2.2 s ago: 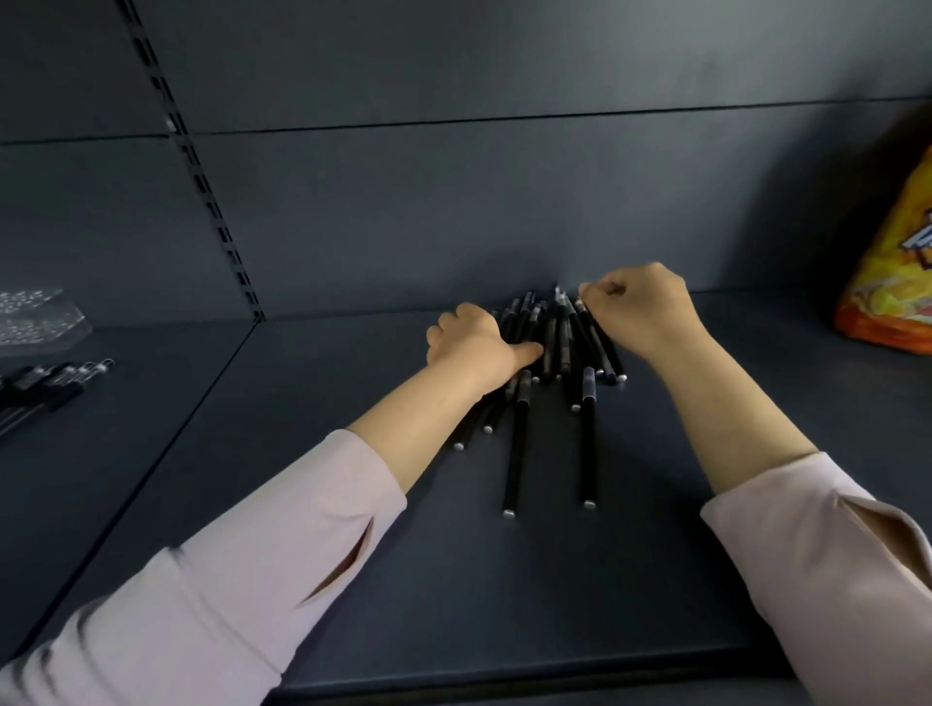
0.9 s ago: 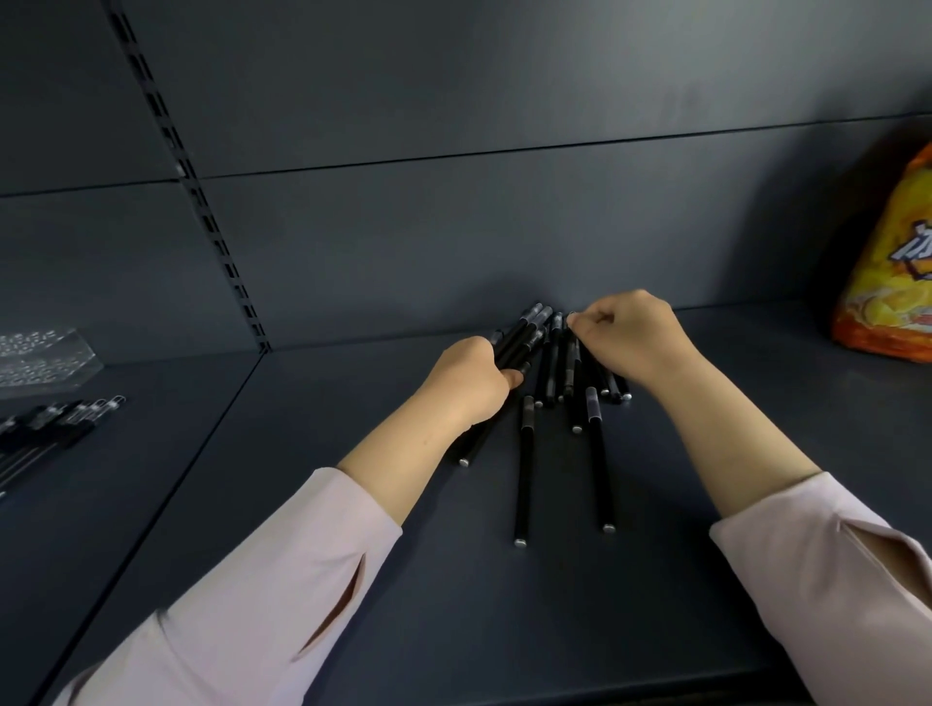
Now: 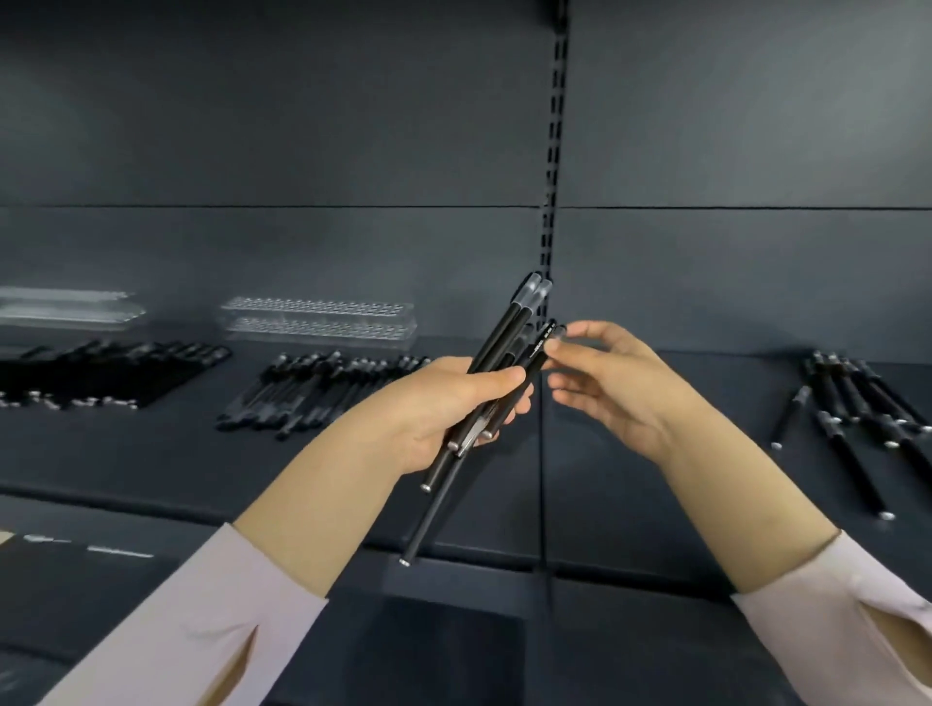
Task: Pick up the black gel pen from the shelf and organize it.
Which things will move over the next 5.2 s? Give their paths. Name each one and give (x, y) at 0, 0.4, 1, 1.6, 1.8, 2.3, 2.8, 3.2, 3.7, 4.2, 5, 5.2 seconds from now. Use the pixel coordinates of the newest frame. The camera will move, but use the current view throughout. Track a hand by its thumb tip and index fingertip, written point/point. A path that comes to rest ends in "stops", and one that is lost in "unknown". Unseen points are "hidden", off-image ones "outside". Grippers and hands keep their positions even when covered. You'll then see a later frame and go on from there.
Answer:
bunch of black gel pens: (484, 376) (144, 374) outside (102, 301) (107, 297) (108, 294) (119, 302) (132, 319) (114, 306) (110, 301) (100, 299) (103, 299)
black gel pen: (524, 371) (281, 359) (136, 310) (173, 372) (170, 380) (170, 380) (170, 380) (170, 380) hidden hidden hidden hidden
clear-barrel gel pen: hidden (125, 350) outside (72, 288) (80, 286) (76, 284) (169, 301) (246, 369) (114, 350) hidden hidden hidden
black gel pen: hidden hidden hidden hidden hidden hidden hidden hidden (99, 347) (137, 356) (118, 367) hidden
left hand: (523, 371)/(533, 391) (182, 355)/(197, 374) (20, 311)/(25, 316) (121, 280)/(121, 284) (124, 279)/(128, 283) (119, 278)/(133, 278) (126, 287)/(144, 288) (142, 311)/(152, 300) (122, 291)/(134, 288) (110, 291)/(138, 288) (104, 288)/(126, 287) (101, 285)/(135, 286)
right hand: (545, 343)/(556, 328) (338, 321)/(355, 307) (204, 285)/(214, 264) (201, 344)/(213, 331) (183, 347)/(200, 337) (125, 316)/(120, 327) (198, 340)/(195, 337) (263, 385)/(273, 379) (79, 353)/(77, 354) (135, 354)/(138, 346) (119, 332)/(113, 347) (72, 342)/(66, 346)

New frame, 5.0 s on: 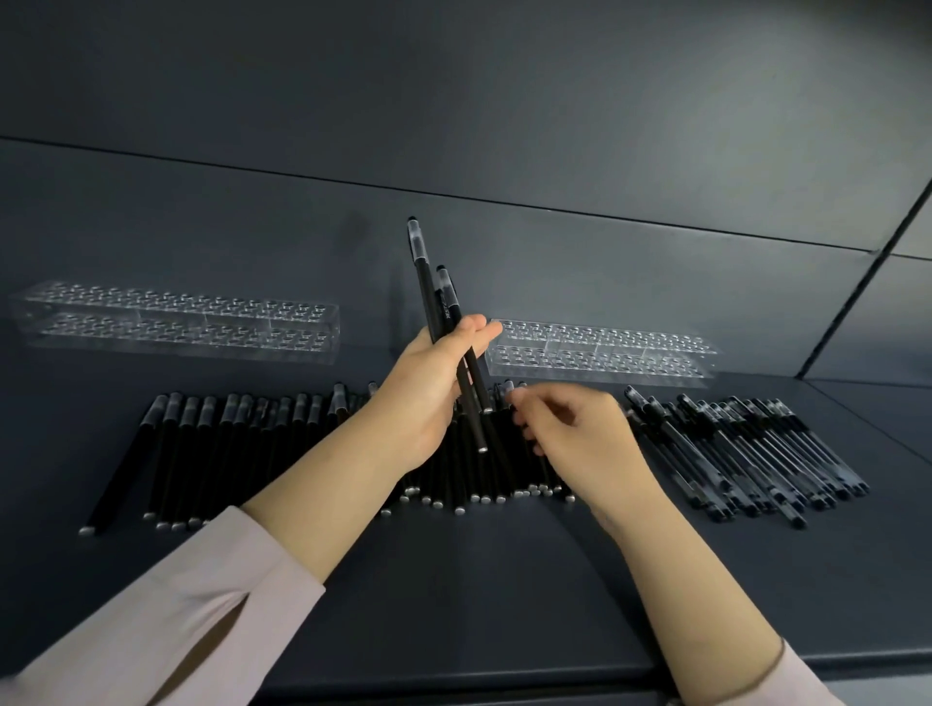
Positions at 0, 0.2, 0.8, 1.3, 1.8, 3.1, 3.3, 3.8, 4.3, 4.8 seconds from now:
bunch of black gel pens: (450, 335) (457, 336) (447, 337) (454, 348) (464, 354) (473, 344) (434, 365) (445, 431) hidden hidden
black gel pen: (466, 339) (475, 347) (569, 404) (573, 445) hidden hidden hidden hidden hidden hidden
black gel pen: hidden hidden hidden hidden (461, 354) (510, 365) (525, 404) (521, 439) hidden hidden
left hand: (477, 321)/(491, 320) (486, 319)/(500, 318) (468, 318)/(489, 323) (470, 321)/(501, 330) (480, 325)/(511, 335) (521, 333)/(503, 329) (470, 378)/(414, 364) (468, 427)/(430, 384) (651, 399)/(618, 353) outside
right hand: (516, 388)/(505, 410) (480, 409)/(469, 414) (585, 433)/(577, 415) (579, 453)/(572, 443) (471, 428)/(476, 411) (519, 411)/(517, 428) (548, 452)/(570, 471) (522, 472)/(537, 461) (768, 417)/(768, 379) outside

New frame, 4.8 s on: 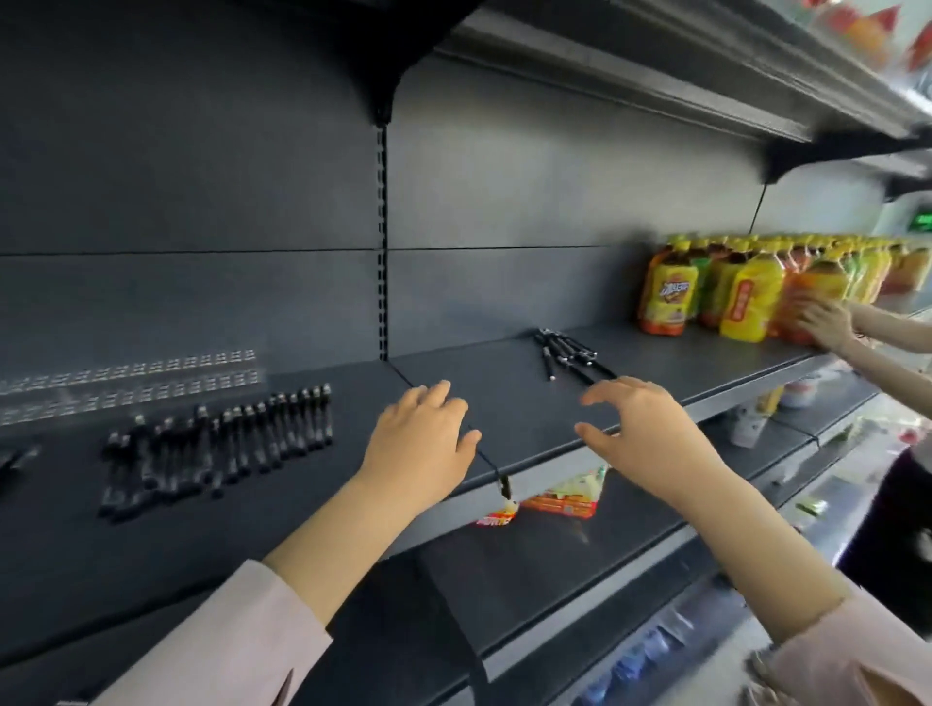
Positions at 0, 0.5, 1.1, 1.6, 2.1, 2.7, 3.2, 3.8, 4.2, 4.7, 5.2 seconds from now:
bunch of mixed gel pens: (571, 355) (571, 355) (569, 350) (564, 349) (566, 345) (564, 345) (554, 350) (534, 347) (375, 426) outside outside
black gel pen: hidden hidden hidden hidden hidden (580, 337) (583, 346) (575, 335) (435, 390) (89, 427) outside
left hand: (476, 425)/(465, 397) (574, 389)/(544, 375) (579, 361)/(543, 343) (596, 337)/(538, 340) (584, 348)/(553, 341) (582, 350)/(571, 350) (573, 351)/(556, 355) (554, 342)/(559, 347) (407, 420)/(421, 423) outside outside
right hand: (576, 422)/(579, 398) (621, 389)/(626, 370) (588, 342)/(589, 338) (585, 346)/(571, 340) (585, 320)/(579, 325) (580, 333)/(572, 324) (580, 334)/(590, 333) (565, 319)/(560, 304) (426, 358)/(426, 344) (116, 383)/(142, 347) outside

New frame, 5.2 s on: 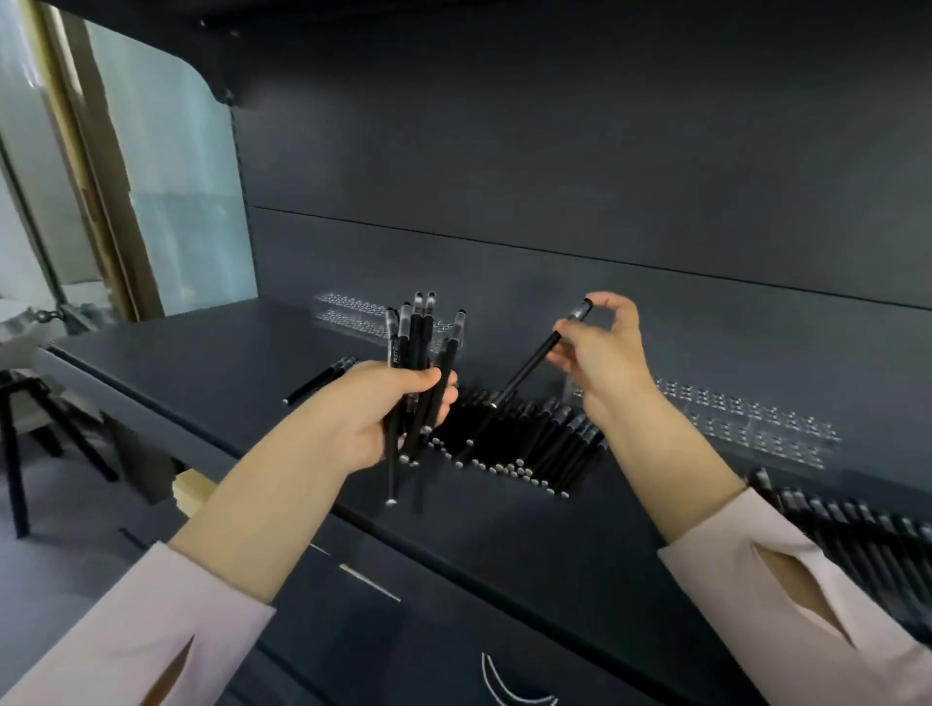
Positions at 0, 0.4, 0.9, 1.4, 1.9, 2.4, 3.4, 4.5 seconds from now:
bunch of mixed gel pens: (418, 376) (386, 338) (408, 331) (417, 343) (415, 344) (417, 347) (414, 348) (625, 408)
black gel pen: (540, 354) (452, 373) (439, 414) hidden hidden hidden hidden hidden
black gel pen: hidden hidden (426, 329) (452, 349) (454, 413) hidden hidden hidden
black gel pen: hidden hidden hidden hidden (422, 366) (464, 364) (501, 372) hidden
left hand: (441, 378)/(456, 385) (406, 339)/(416, 345) (425, 335)/(429, 339) (430, 350)/(439, 349) (429, 345)/(440, 351) (435, 350)/(444, 358) (432, 354)/(445, 351) (665, 409)/(670, 416)
right hand: (561, 323)/(587, 299) (461, 339)/(477, 320) (449, 363)/(454, 359) (465, 325)/(451, 326) (458, 360)/(468, 352) (488, 326)/(482, 319) (503, 339)/(506, 328) (808, 378)/(827, 352)

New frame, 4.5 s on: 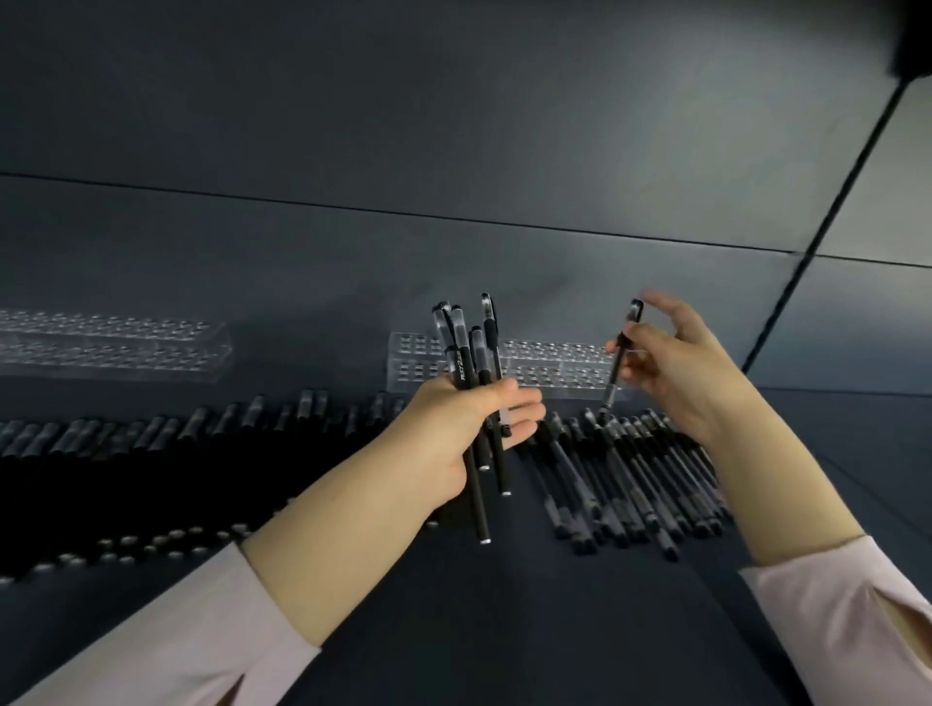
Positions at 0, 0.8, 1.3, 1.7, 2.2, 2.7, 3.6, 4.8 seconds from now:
bunch of mixed gel pens: (476, 396) (572, 415) (553, 422) (554, 420) (397, 384) (111, 362) (162, 388) (609, 412)
clear-barrel gel pen: (497, 364) (610, 396) (660, 390) (668, 463) hidden hidden hidden hidden
black gel pen: hidden hidden (583, 435) (592, 432) (521, 369) (261, 390) hidden hidden
clear-barrel gel pen: hidden hidden hidden hidden hidden (132, 310) (260, 336) (697, 462)
black gel pen: hidden hidden hidden hidden hidden hidden (197, 360) (627, 388)
left hand: (519, 388)/(522, 392) (619, 416)/(615, 415) (602, 408)/(603, 410) (599, 410)/(605, 407) (441, 363)/(441, 366) (143, 330)/(175, 332) (203, 359)/(243, 366) (639, 391)/(653, 381)
right hand: (624, 322)/(631, 294) (625, 365)/(608, 370) (646, 364)/(644, 324) (633, 409)/(622, 379) (544, 304)/(558, 298) (259, 312)/(253, 299) (260, 309)/(250, 311) (668, 416)/(660, 395)

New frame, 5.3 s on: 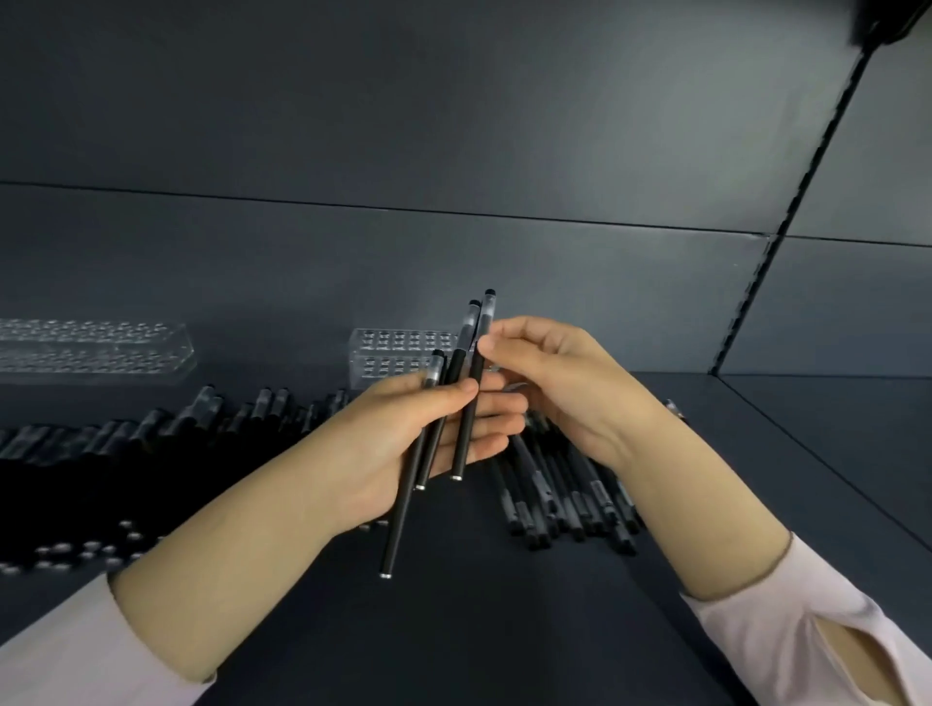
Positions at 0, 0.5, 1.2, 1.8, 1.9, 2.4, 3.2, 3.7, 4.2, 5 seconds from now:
bunch of mixed gel pens: (437, 415) (190, 419) (216, 467) (324, 443) (326, 441) hidden hidden hidden hidden hidden
black gel pen: (473, 384) (340, 408) hidden hidden hidden hidden hidden hidden hidden hidden
black gel pen: hidden (187, 381) (247, 386) (376, 456) (375, 456) (307, 447) (295, 446) stops
left hand: (478, 387)/(508, 382) (222, 364)/(226, 375) (251, 364)/(296, 393) (362, 372)/(327, 373) (357, 367)/(324, 372) (290, 358)/(268, 350) (34, 473)/outside outside outside outside
right hand: (475, 342)/(470, 344) (331, 364)/(323, 327) (275, 340)/(274, 355) (370, 419)/(386, 409) (367, 423)/(384, 408) (330, 406)/(351, 383) (56, 407)/(56, 417) (66, 416)/(58, 426) (52, 414)/(39, 425) outside

